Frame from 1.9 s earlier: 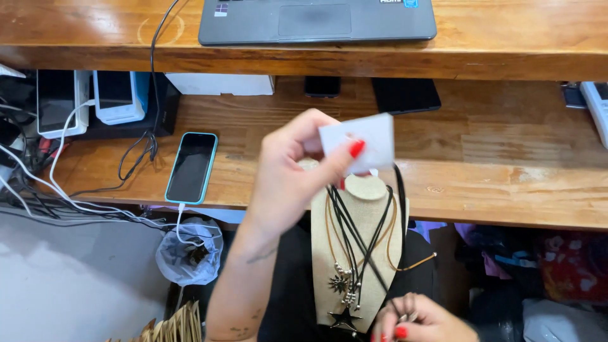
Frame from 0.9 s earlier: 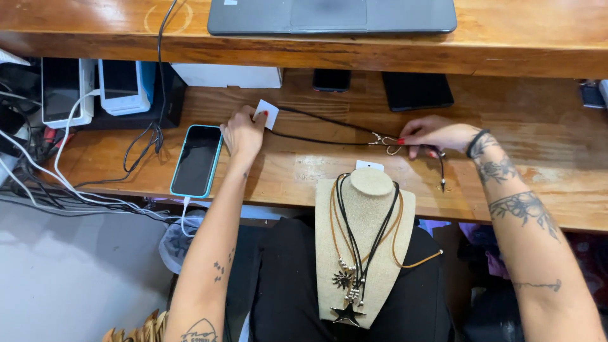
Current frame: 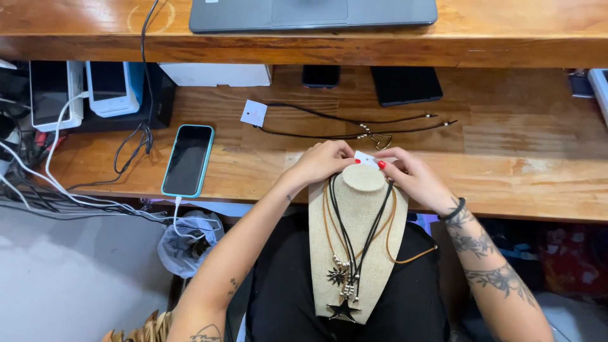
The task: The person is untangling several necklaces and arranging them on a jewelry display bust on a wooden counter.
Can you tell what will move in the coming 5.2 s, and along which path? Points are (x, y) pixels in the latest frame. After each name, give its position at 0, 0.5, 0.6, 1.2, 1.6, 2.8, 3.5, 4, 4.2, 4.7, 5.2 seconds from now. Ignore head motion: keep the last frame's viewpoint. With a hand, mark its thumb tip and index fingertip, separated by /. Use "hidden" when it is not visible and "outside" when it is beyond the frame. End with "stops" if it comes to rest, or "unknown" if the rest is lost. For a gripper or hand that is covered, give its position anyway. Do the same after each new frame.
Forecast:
black cord necklace with star pendant and white tag: (356, 249) (357, 243) (356, 245) (407, 178) (408, 128) (429, 138) (437, 136) (431, 131) stops
tan cord necklace with sun pendant: (349, 242) (349, 242) (349, 242) (349, 242) (349, 242) (349, 242) (355, 239) (358, 232) (365, 245) (362, 248) (331, 122)
left hand: (359, 160)/(355, 158) (362, 145)/(362, 116) (361, 186)/(369, 134) (336, 237)/(357, 244) (336, 135)/(327, 149) (366, 151)/(369, 150) (346, 164)/(345, 181) (363, 157)/(375, 153) (412, 206)/(430, 203) (321, 163)/(342, 160) (260, 112)/(261, 101)
right hand: (381, 163)/(373, 152) (371, 157)/(371, 152) (376, 167)/(376, 162) (514, 110)/(514, 114) (501, 111)/(499, 115) (527, 123)/(544, 114) (538, 134)/(554, 117) (535, 130)/(552, 113) (475, 152)/(440, 149) (401, 299)/(359, 311) (401, 149)/(395, 163)

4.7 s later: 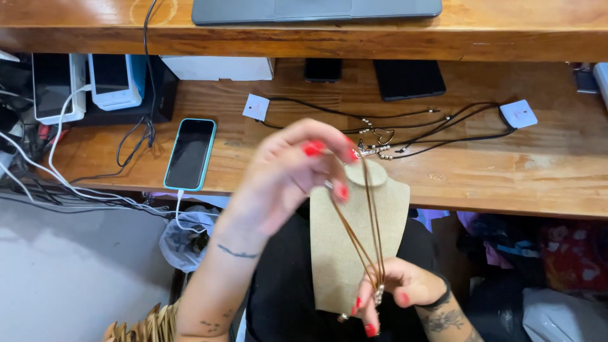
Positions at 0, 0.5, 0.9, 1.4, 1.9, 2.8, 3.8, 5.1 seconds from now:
tan cord necklace with sun pendant: (366, 237) (338, 115) (293, 145) (290, 147) (297, 144) (297, 144) (309, 130) (345, 136)
left hand: (325, 154)/(346, 152) (263, 105)/(264, 94) (247, 125)/(253, 119) (247, 131)/(246, 127) (288, 155)/(295, 152) (252, 98)/(250, 89) (296, 101)/(294, 103) (352, 125)/(353, 123)
right hand: (403, 292)/(361, 304) (405, 143)/(398, 158) (350, 147)/(346, 150) (392, 156)/(380, 155) (442, 158)/(425, 183) (460, 123)/(429, 151) (441, 119)/(405, 137) (376, 138)/(386, 107)

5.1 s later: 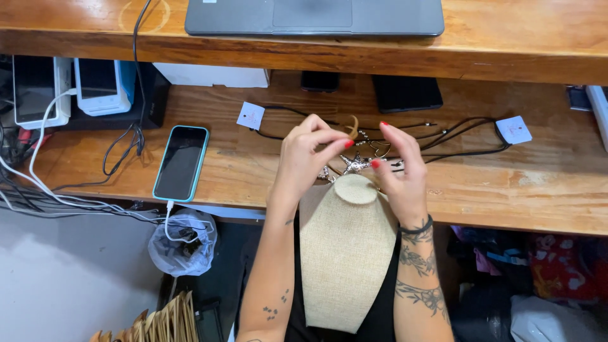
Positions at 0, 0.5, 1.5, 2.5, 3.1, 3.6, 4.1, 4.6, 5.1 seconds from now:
tan cord necklace with sun pendant: (342, 152) (357, 167) (388, 156) outside (349, 244) (350, 245) (348, 247) stops
left hand: (349, 142)/(350, 139) (365, 167)/(364, 148) (374, 144)/(379, 139) (355, 336)/(357, 338) (334, 185)/(336, 174) (325, 189)/(333, 181) (319, 267)/(309, 266) (326, 286)/(318, 282) (334, 306)/(328, 306)
right hand: (373, 155)/(384, 124) (370, 162)/(368, 155) (465, 155)/(457, 149) outside (372, 172)/(370, 162) (380, 175)/(373, 170) (382, 251)/(398, 244) (373, 277)/(380, 283) (351, 314)/(353, 313)

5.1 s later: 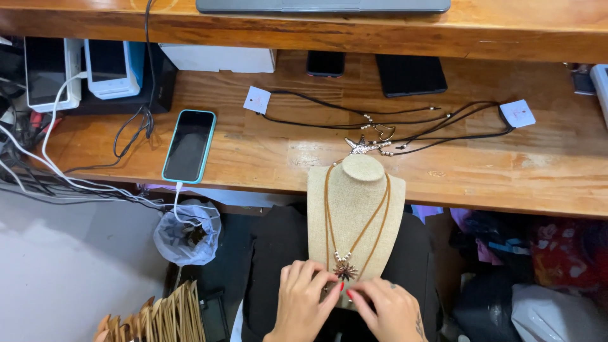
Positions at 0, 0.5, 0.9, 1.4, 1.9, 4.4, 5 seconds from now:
black cord necklace with star pendant and white tag: (438, 128) (438, 128) (437, 130) (436, 129) (437, 127) (440, 194) (368, 202)
left hand: (339, 282)/(333, 281) (326, 240)/(324, 223) (325, 235)/(322, 219) (324, 235)/(324, 220) (325, 234)/(327, 221) (393, 293)/(420, 286) (359, 269)/(368, 256)
right hand: (355, 291)/(357, 290) (501, 161)/(504, 157) (512, 119)/(546, 110) (523, 102)/(542, 112) (514, 101)/(527, 105) (544, 100)/(548, 87) (379, 95)/(383, 93)

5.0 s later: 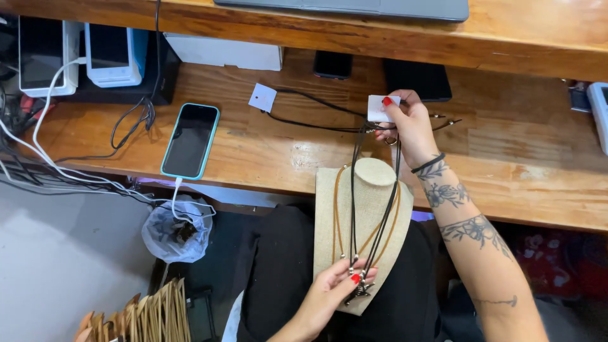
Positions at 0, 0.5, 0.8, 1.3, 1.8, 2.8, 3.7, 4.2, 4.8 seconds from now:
black cord necklace with heart pendant and white tag: (349, 120) (349, 120) (349, 120) (349, 120) (349, 120) (462, 101) (371, 224) (365, 229) (366, 229)
black cord necklace with star pendant and white tag: (372, 209) (364, 223) (361, 229) (361, 230) (359, 236) stops
left hand: (359, 275)/(367, 262) (339, 298)/(344, 277) (336, 292)/(339, 286) (343, 288)/(345, 281) (285, 183)/(283, 180) (503, 78)/(495, 74) (383, 133)/(380, 129) (376, 149)/(365, 147) (372, 146)/(362, 136)
right hand: (386, 101)/(390, 100) (375, 125)/(382, 123) (370, 144)/(374, 144) (370, 153)/(371, 143) (428, 135)/(419, 133) (418, 122)/(419, 130) (370, 287)/(349, 272) (353, 286)/(341, 258) (372, 331)/(357, 308)

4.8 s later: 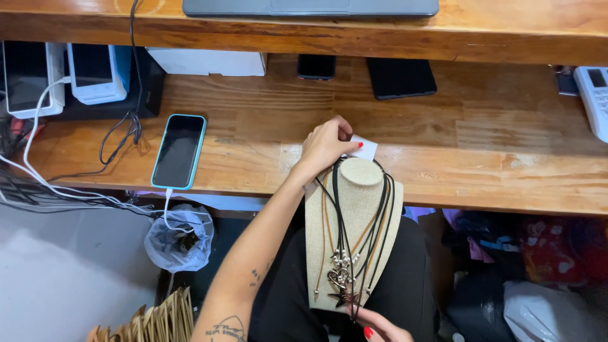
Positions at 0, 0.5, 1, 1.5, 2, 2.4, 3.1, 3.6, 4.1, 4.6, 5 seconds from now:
left hand: (359, 145)/(349, 134) (306, 121)/(314, 126) (313, 128)/(320, 134) (324, 133)/(331, 138) (327, 135)/(334, 139) (328, 136)/(335, 139) (327, 139)/(334, 140) (334, 140)/(341, 139) (331, 140)/(339, 136) (341, 150)/(338, 136) (343, 154)/(343, 133)
right hand: (370, 330)/(355, 307) (426, 179)/(401, 179) (414, 139)/(388, 135) (396, 141)/(378, 139) (387, 145)/(374, 144) (390, 144)/(375, 144) (395, 144)/(380, 145) (388, 144)/(373, 144) (387, 145)/(375, 139) (381, 149)/(373, 138) (377, 151)/(370, 136)

